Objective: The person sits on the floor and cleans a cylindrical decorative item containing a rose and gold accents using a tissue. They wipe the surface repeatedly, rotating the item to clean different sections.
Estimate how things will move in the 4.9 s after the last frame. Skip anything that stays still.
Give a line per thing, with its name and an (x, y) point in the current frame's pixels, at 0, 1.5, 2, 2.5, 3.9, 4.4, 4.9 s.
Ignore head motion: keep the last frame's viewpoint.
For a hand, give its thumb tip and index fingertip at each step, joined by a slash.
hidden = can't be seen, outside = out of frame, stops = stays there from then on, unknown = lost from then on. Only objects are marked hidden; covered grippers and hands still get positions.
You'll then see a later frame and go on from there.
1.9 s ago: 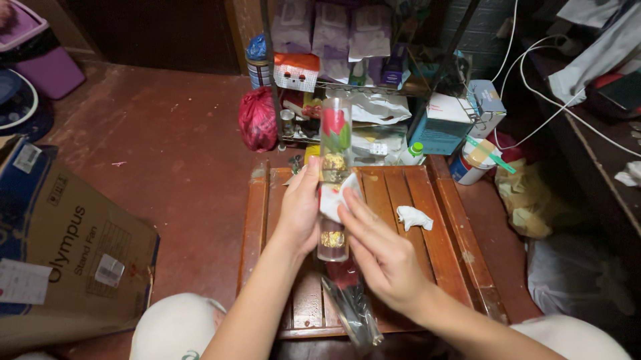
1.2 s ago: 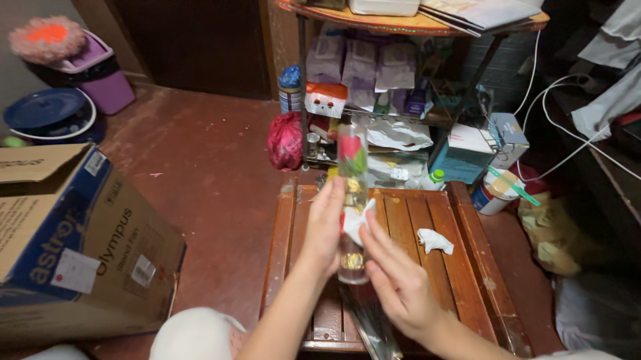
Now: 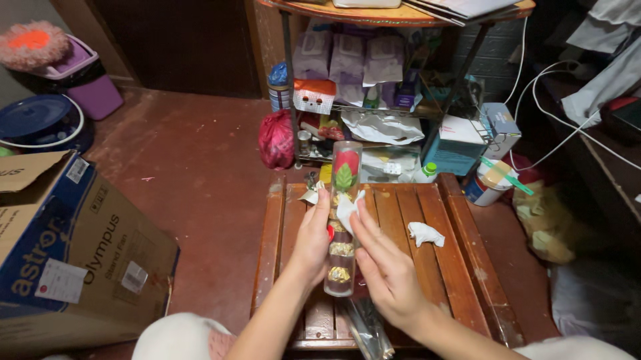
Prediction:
clear tube with rose and gold chocolates: (343, 219) (342, 219) (367, 226) (333, 204) (332, 212) (335, 214) (329, 210)
white folded tissue: (348, 210) (346, 221) (382, 162) (337, 220) (343, 219) (354, 218) (337, 218)
left hand: (319, 191)/(352, 194) (320, 186)/(343, 186) (346, 190)/(374, 200) (302, 172)/(337, 178) (304, 185)/(331, 187) (305, 186)/(333, 186) (314, 187)/(327, 194)
right hand: (362, 252)/(354, 215) (357, 268)/(355, 225) (388, 203)/(389, 162) (353, 262)/(344, 224) (354, 248)/(351, 217) (351, 245)/(347, 218) (350, 254)/(344, 223)

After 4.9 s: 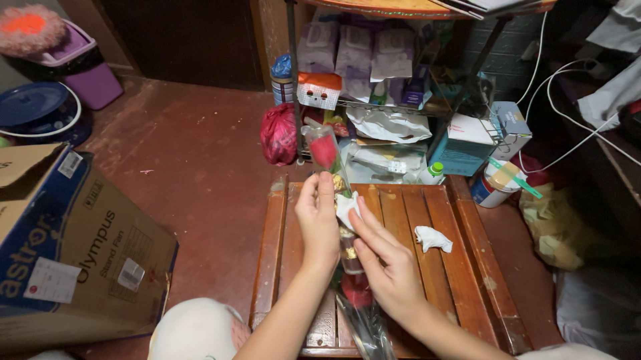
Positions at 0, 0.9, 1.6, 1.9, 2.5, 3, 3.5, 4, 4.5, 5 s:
clear tube with rose and gold chocolates: (339, 200) (335, 198) (330, 200) (324, 200) (309, 193) (294, 191) (304, 198) (298, 189) (300, 185) (300, 181)
white folded tissue: (347, 208) (362, 219) (356, 217) (355, 218) (353, 230) (359, 223) (363, 233) (365, 240) (364, 248) (362, 246)
left hand: (323, 176)/(336, 184) (301, 181)/(331, 170) (292, 181)/(324, 173) (287, 177)/(321, 174) (283, 164)/(292, 165) (259, 162)/(286, 171) (271, 172)/(290, 177) (265, 166)/(284, 170) (267, 163)/(289, 164) (267, 160)/(289, 159)
right hand: (359, 244)/(353, 212) (349, 254)/(362, 213) (354, 261)/(360, 220) (346, 277)/(358, 214) (365, 242)/(355, 217) (373, 236)/(366, 212) (365, 240)/(372, 221) (366, 237)/(370, 232) (366, 241)/(368, 236) (368, 250)/(375, 242)

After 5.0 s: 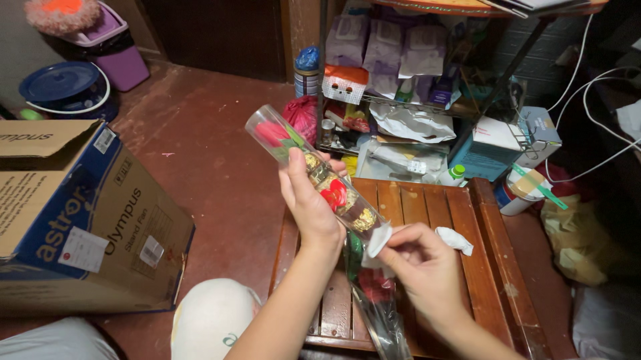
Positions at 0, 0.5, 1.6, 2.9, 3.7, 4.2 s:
clear tube with rose and gold chocolates: (320, 177) (325, 183) (369, 197) (403, 202) stops
white folded tissue: (377, 247) (379, 245) (374, 211) (444, 201) (482, 182) (431, 197)
left hand: (290, 154)/(310, 155) (292, 156)/(314, 138) (352, 172)/(365, 163) (413, 230)/(414, 177) (409, 226)/(406, 179) (406, 227)/(407, 182)
right hand: (383, 252)/(389, 243) (381, 248)/(388, 240) (391, 252)/(386, 213) (450, 217)/(446, 174) (490, 187)/(493, 155) (436, 216)/(434, 187)

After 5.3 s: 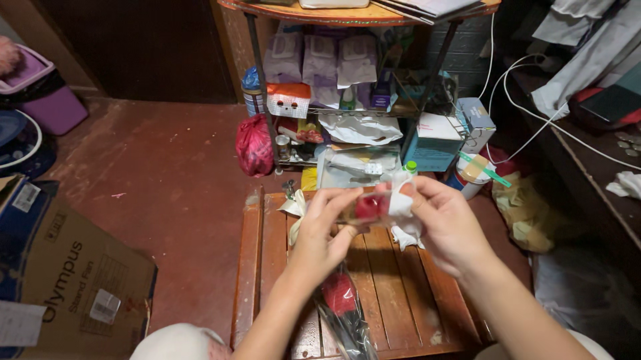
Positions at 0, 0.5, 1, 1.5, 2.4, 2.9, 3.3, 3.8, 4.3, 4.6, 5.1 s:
clear tube with rose and gold chocolates: (356, 210) (354, 206) (342, 205) (352, 205) (358, 210) (360, 212) (355, 213) (352, 211) (356, 212) (350, 211) (330, 202)
white folded tissue: (401, 198) (398, 205) (392, 215) (399, 200) (408, 198) (431, 187) (393, 195) (381, 196) (397, 189) (383, 205) (396, 201)
left hand: (352, 228)/(359, 191) (353, 225)/(355, 188) (343, 222)/(355, 187) (352, 224)/(354, 187) (355, 228)/(359, 192) (362, 231)/(362, 192) (362, 230)/(361, 191) (354, 227)/(356, 191) (357, 231)/(362, 194) (352, 227)/(357, 192) (337, 222)/(355, 193)
right hand: (407, 188)/(389, 184) (407, 196)/(386, 185) (394, 206)/(380, 188) (404, 195)/(383, 185) (412, 185)/(399, 180) (441, 174)/(443, 160) (412, 191)/(404, 180) (392, 205)/(389, 193) (408, 185)/(400, 175) (394, 205)/(389, 184) (402, 189)/(393, 185)

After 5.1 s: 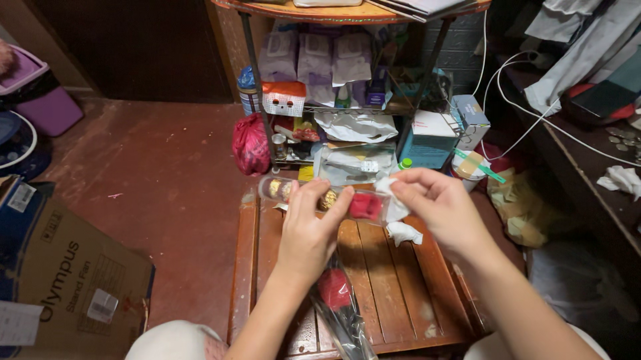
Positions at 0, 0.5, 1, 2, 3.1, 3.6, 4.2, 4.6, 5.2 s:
clear tube with rose and gold chocolates: (327, 199) (337, 203) (346, 207) (349, 209) (339, 207) (344, 205) (353, 209) (344, 209) (348, 212)
white folded tissue: (393, 198) (377, 197) (376, 196) (390, 194) (382, 219) stops
white crumpled tissue: (404, 233) (404, 233) (404, 233) (404, 233) (404, 233) (396, 246) hidden hidden (401, 201)
left hand: (333, 219)/(351, 189) (349, 219)/(348, 182) (352, 225)/(354, 187) (358, 230)/(350, 190) (359, 222)/(340, 190) (363, 222)/(344, 191) (367, 228)/(354, 188) (361, 225)/(345, 187) (359, 229)/(350, 191)
right hand: (398, 185)/(389, 181) (387, 203)/(381, 187) (390, 202)/(384, 189) (403, 184)/(399, 176) (388, 224)/(404, 217) (403, 251)/(406, 237) (384, 194)/(381, 171) (375, 197)/(375, 185) (383, 188)/(380, 185)

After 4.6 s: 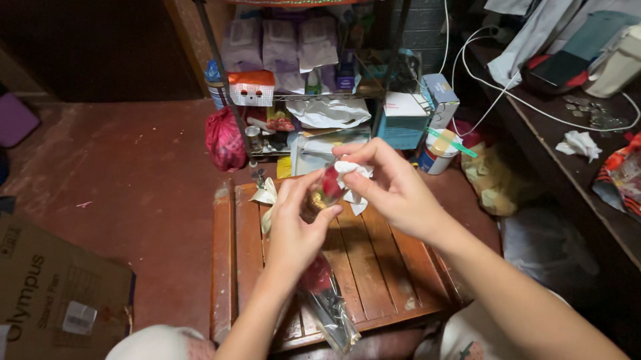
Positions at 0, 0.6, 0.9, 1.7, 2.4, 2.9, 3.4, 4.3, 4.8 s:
clear tube with rose and gold chocolates: (322, 194) (326, 196) (331, 197) (343, 200) (336, 220) (320, 212) (337, 218) (337, 226) (338, 225)
white crumpled tissue: hidden (339, 168) (326, 168) (330, 160) hidden (243, 206) (302, 145) (317, 144) (292, 152)
left hand: (340, 209)/(321, 171) (338, 213)/(326, 175) (340, 214)/(332, 176) (354, 221)/(341, 181) (328, 187)/(345, 171) (302, 172)/(325, 164) (324, 176)/(344, 165) (322, 175)/(350, 186) (323, 172)/(352, 190)
right hand: (351, 179)/(351, 167) (360, 170)/(356, 167) (358, 176)/(356, 169) (370, 160)/(367, 154) (355, 173)/(351, 156) (337, 215)/(317, 202) (373, 146)/(371, 129) (376, 147)/(374, 132) (368, 155)/(364, 141)

